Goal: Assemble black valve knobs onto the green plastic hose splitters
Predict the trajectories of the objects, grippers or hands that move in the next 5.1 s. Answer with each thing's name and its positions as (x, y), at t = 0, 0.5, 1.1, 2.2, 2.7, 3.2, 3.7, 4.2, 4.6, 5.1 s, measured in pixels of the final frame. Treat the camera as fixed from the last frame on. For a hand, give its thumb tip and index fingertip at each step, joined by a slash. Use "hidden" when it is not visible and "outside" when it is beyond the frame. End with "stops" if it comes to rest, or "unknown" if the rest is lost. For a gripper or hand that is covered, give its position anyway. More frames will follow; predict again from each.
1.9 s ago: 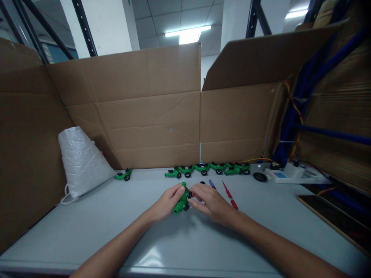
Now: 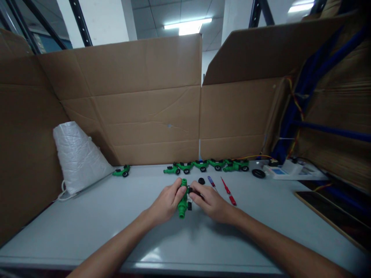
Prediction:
green plastic hose splitter: (183, 201) (183, 201) (185, 205) (181, 192) (180, 190) (180, 190) (179, 190) (183, 193) stops
black valve knob: (190, 191) (190, 192) (192, 198) (190, 190) (192, 188) (194, 186) (196, 184) (196, 183) stops
left hand: (186, 189)/(183, 195) (185, 188)/(184, 196) (187, 188)/(187, 202) (179, 179)/(184, 188) (178, 177)/(185, 181) (178, 177)/(185, 182) (177, 177)/(184, 181) (186, 193)/(190, 185) stops
right hand: (190, 195)/(196, 200) (189, 198)/(195, 200) (195, 197)/(196, 204) (193, 192)/(191, 190) (191, 188)/(192, 190) (195, 184)/(192, 182) (192, 186)/(189, 186) (200, 179)/(197, 183) (196, 182)/(194, 180) (193, 185)/(196, 184)

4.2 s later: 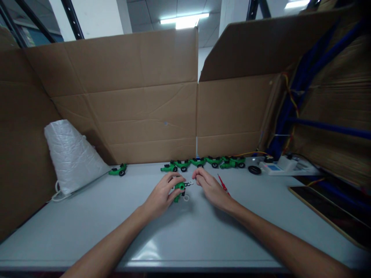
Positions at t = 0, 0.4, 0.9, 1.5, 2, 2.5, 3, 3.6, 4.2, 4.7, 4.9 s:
green plastic hose splitter: (179, 190) (178, 190) (179, 189) (180, 191) (181, 194) (180, 193) (180, 194) (182, 194) (180, 198) stops
black valve knob: (193, 180) (192, 179) (192, 178) (191, 180) (186, 183) (189, 185) (189, 187) (186, 185) (185, 189) (184, 193) (183, 192)
left hand: (182, 190)/(186, 182) (182, 188)/(185, 181) (182, 188)/(185, 181) (184, 190)/(188, 182) (183, 185)/(181, 189) (181, 182)/(181, 191) stops
right hand: (197, 175)/(194, 179) (192, 179)/(190, 177) (189, 182)/(192, 181) (191, 178)/(189, 181) (188, 183)/(189, 185) (188, 180)/(189, 185) (188, 181)/(189, 187) (187, 183)/(189, 186) (186, 188)/(189, 191) (182, 190)/(188, 192) (183, 189)/(187, 192)

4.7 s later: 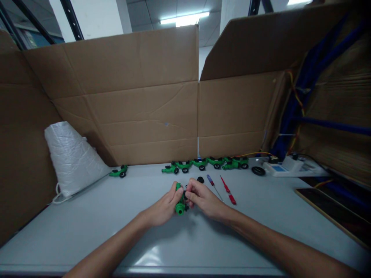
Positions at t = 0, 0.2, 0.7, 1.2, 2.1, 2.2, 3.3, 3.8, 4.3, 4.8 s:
black valve knob: (185, 196) (184, 196) (182, 195) (184, 192) (186, 194) (185, 192) (186, 189) (187, 191) (187, 187) (187, 191)
right hand: (183, 193)/(190, 196) (184, 192)/(189, 195) (186, 192)/(188, 195) (186, 191)/(192, 201) (185, 188)/(192, 200) (186, 189)/(191, 199) (190, 193)/(185, 188) (193, 196)/(185, 194) (187, 192)/(188, 189) (190, 196)/(191, 195)

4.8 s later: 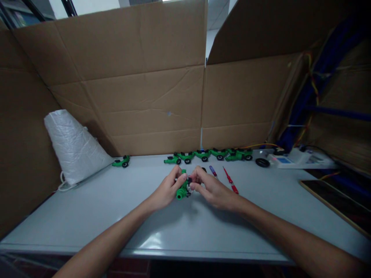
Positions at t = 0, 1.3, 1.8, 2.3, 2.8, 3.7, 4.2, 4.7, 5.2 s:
green plastic hose splitter: (183, 188) (182, 188) (183, 187) (181, 186) (183, 186) (186, 195) (185, 189) (182, 185) (182, 186)
left hand: (187, 175)/(182, 181) (186, 172)/(185, 181) (187, 175)/(185, 181) (186, 175)/(184, 178) (188, 188)/(189, 179) (192, 190)/(187, 186) (190, 182)/(184, 182) (186, 186)/(187, 177) (188, 176)/(183, 180)
right hand: (192, 185)/(193, 184) (190, 184)/(192, 188) (190, 177)/(194, 190) (190, 183)/(194, 189) (194, 184)/(196, 188) (197, 187)/(195, 192) (196, 183)/(193, 185) (192, 186)/(191, 181) (190, 184)/(194, 185)

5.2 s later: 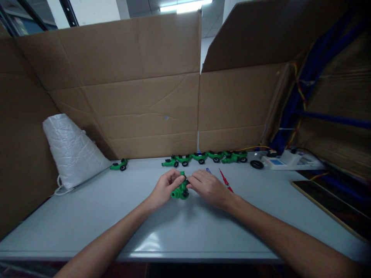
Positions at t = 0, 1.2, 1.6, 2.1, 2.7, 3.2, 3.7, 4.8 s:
green plastic hose splitter: (180, 188) (181, 188) (181, 190) (178, 180) (172, 176) (163, 170) (169, 176) (196, 210)
black valve knob: (187, 181) (187, 182) (187, 181) (181, 173) (173, 168) (164, 164) (170, 168) (192, 202)
left hand: (185, 178)/(181, 183) (184, 176)/(179, 183) (185, 180)/(180, 183) (179, 172)/(178, 172) (171, 166)/(171, 166) (163, 161)/(162, 162) (170, 166)/(168, 166) (193, 210)/(192, 201)
right hand: (188, 187)/(191, 188) (188, 182)/(191, 191) (189, 185)/(193, 192) (190, 176)/(193, 184) (198, 170)/(196, 172) (198, 189)/(177, 188) (193, 187)/(188, 190) (191, 185)/(191, 190)

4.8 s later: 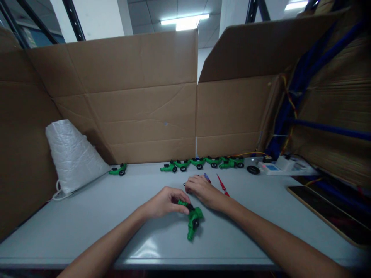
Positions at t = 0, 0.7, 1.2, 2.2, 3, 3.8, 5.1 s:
green plastic hose splitter: (193, 215) (192, 210) (189, 204) stops
black valve knob: (190, 207) (187, 201) (183, 197) (184, 198) (184, 198) (184, 196) hidden
left hand: (190, 215)/(189, 206) (189, 209)/(189, 201) (185, 203)/(184, 197) (182, 190)/(181, 193) (187, 206)/(185, 199) (185, 203)/(183, 196) (186, 200)/(182, 198)
right hand: (189, 190)/(189, 195) (193, 188)/(192, 192) (195, 188)/(192, 190) (189, 189)/(186, 192) (197, 187)/(195, 191) (187, 190)/(186, 193) (185, 195)/(183, 198)

